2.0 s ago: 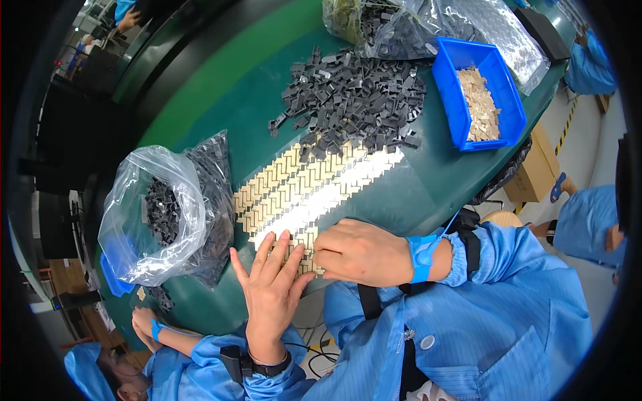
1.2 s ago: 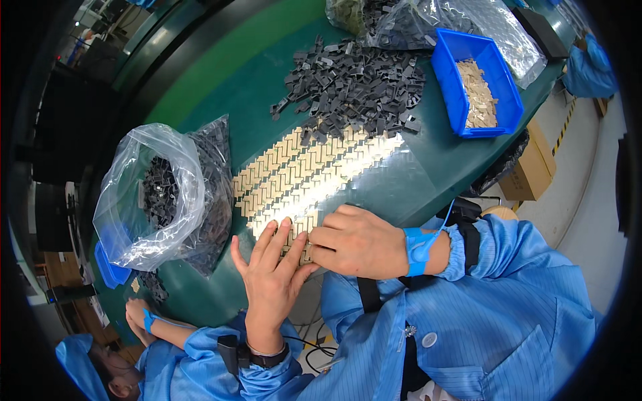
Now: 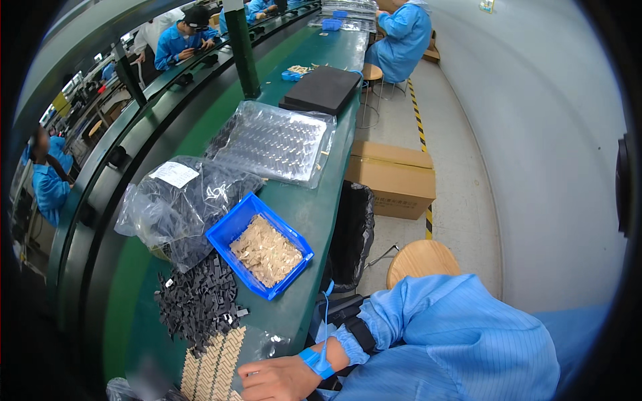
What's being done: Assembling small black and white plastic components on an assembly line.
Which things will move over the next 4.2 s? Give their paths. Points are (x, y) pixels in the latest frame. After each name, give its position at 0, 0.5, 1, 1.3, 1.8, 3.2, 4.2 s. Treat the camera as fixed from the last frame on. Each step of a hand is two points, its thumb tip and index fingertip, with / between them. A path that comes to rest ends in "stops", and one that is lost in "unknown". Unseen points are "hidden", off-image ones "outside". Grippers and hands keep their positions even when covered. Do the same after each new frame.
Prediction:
small tan-backed adhesive pad: hidden hidden (273, 396) (268, 400) (274, 397) (266, 398) outside
left hand: outside outside outside/(275, 395) outside/(273, 396) (281, 400)/(281, 395) (271, 398)/(261, 394) outside
right hand: outside outside outside/(267, 396) (278, 400)/(269, 395) (276, 396)/(274, 392) (267, 397)/(262, 398) (254, 345)/(248, 341)

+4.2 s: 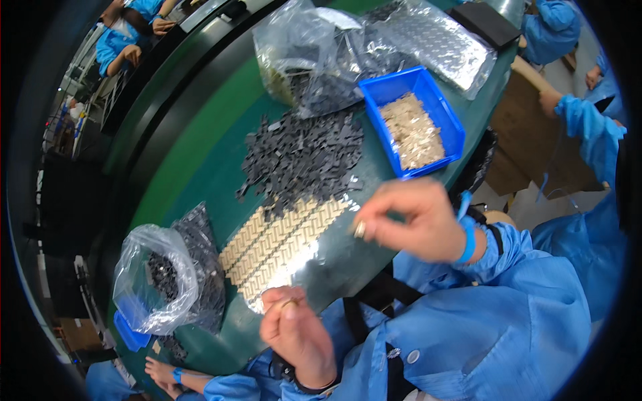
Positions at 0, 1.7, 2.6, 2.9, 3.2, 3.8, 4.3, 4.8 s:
small tan-backed adhesive pad: (289, 302) (383, 223) (329, 266) (337, 265) hidden hidden hidden hidden
small black plastic clip: hidden hidden (324, 278) (344, 280) (333, 272) (332, 275) (334, 280) (336, 280)
left hand: (291, 308)/(293, 303) (325, 206)/(321, 192) (322, 276)/(327, 259) (328, 287)/(328, 260) (312, 289)/(316, 267) (333, 291)/(323, 269) (341, 294)/(327, 274) (341, 295)/(327, 275)
right hand: (367, 228)/(362, 221) (393, 225)/(392, 219) (338, 291)/(339, 267) (347, 291)/(340, 262) (347, 275)/(342, 263) (345, 276)/(344, 271) (343, 278)/(346, 276) (341, 283)/(350, 277)

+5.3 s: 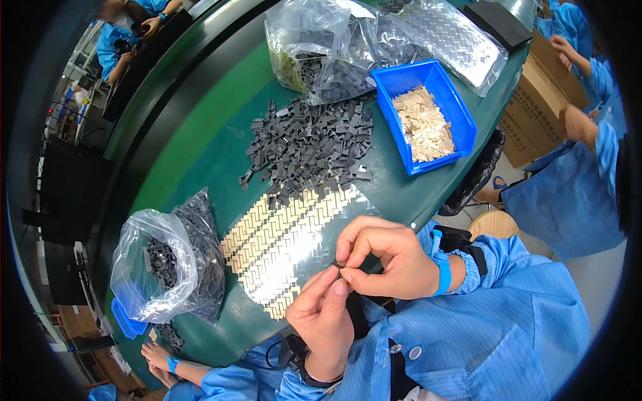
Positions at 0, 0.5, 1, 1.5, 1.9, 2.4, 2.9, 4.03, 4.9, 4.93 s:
small black plastic clip: (339, 272) (338, 272) (337, 275) (340, 282) (349, 285) (337, 286) (334, 300) hidden hidden hidden
left hand: (341, 286)/(332, 268) (334, 284)/(330, 269) (339, 283)/(326, 266) (337, 295)/(329, 273) (349, 296)/(345, 277) (332, 295)/(332, 276) (308, 310)/(318, 292) (300, 308)/(284, 285) (309, 318)/(305, 298) (310, 320)/(313, 299)
right hand: (345, 276)/(357, 271) (344, 276)/(352, 274) (348, 278)/(354, 270) (351, 286)/(348, 272) (351, 285)/(358, 286) (340, 286)/(354, 284) (349, 303)/(346, 275) (311, 302)/(303, 290) (331, 306)/(323, 299) (335, 311)/(326, 305)

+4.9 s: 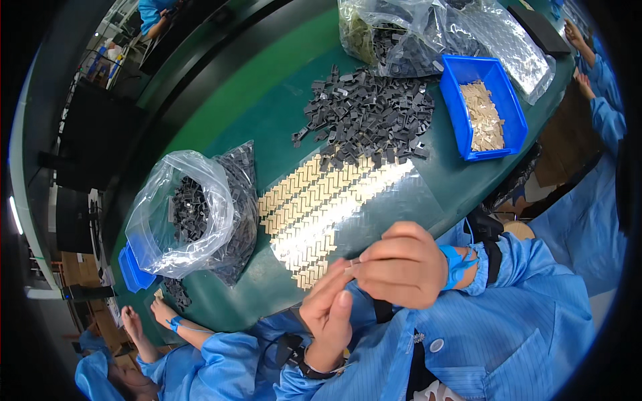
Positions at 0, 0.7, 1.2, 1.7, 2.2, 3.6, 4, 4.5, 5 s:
small tan-backed adhesive pad: (354, 262) (372, 269) (376, 266) (371, 262) (373, 262) hidden (415, 250) (433, 200) (451, 179)
left hand: (346, 292)/(351, 270) (372, 279)/(377, 266) (377, 276)/(377, 264) (367, 273)/(373, 264) (366, 270)/(364, 260) (359, 264)/(352, 257) (404, 271)/(416, 266) (394, 213)/(393, 186) (384, 165)/(382, 145)
right hand: (375, 285)/(369, 276) (386, 276)/(385, 268) (391, 271)/(393, 267) (393, 262)/(385, 259) (388, 265)/(384, 260) (504, 102)/(504, 102) (432, 246)/(423, 240) (441, 199)/(445, 195) (464, 184)/(464, 179)

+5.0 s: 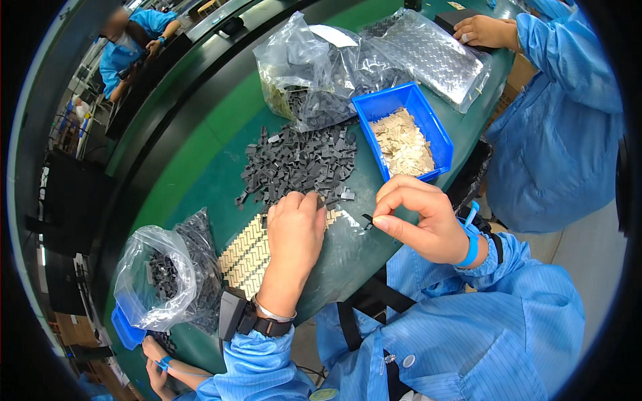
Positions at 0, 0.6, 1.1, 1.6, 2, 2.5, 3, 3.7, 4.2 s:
small black plastic clip: hidden (327, 281) (323, 287) (324, 285) (325, 287) (325, 290) (325, 292) (323, 290) (324, 298)
left hand: (320, 212)/(315, 195) (319, 297)/(317, 270) (323, 300)/(315, 279) (328, 300)/(316, 281) (332, 302)/(317, 282) (330, 300)/(314, 280) (326, 301)/(315, 283) (320, 300)/(315, 285) (329, 308)/(314, 290)
right hand: (380, 223)/(381, 218) (340, 283)/(339, 277) (336, 290)/(335, 285) (333, 288)/(337, 285) (333, 289)/(337, 286) (331, 291)/(340, 283) (332, 292)/(340, 284) (330, 293)/(336, 287) (335, 301)/(331, 285)

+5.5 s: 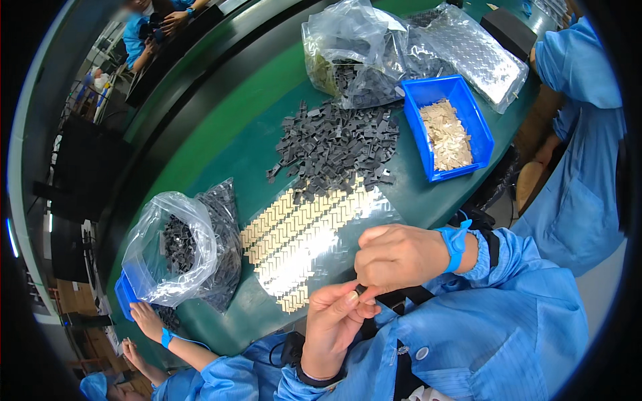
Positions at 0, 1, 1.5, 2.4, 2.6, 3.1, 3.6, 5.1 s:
left hand: (343, 297)/(351, 280) (308, 295)/(291, 263) (317, 294)/(302, 266) (306, 300)/(296, 276) (305, 302)/(296, 278) unknown
right hand: (370, 302)/(371, 280) (323, 280)/(322, 274) (327, 281)/(322, 272) (323, 291)/(329, 288) (321, 292)/(328, 288) (318, 290)/(323, 285) unknown

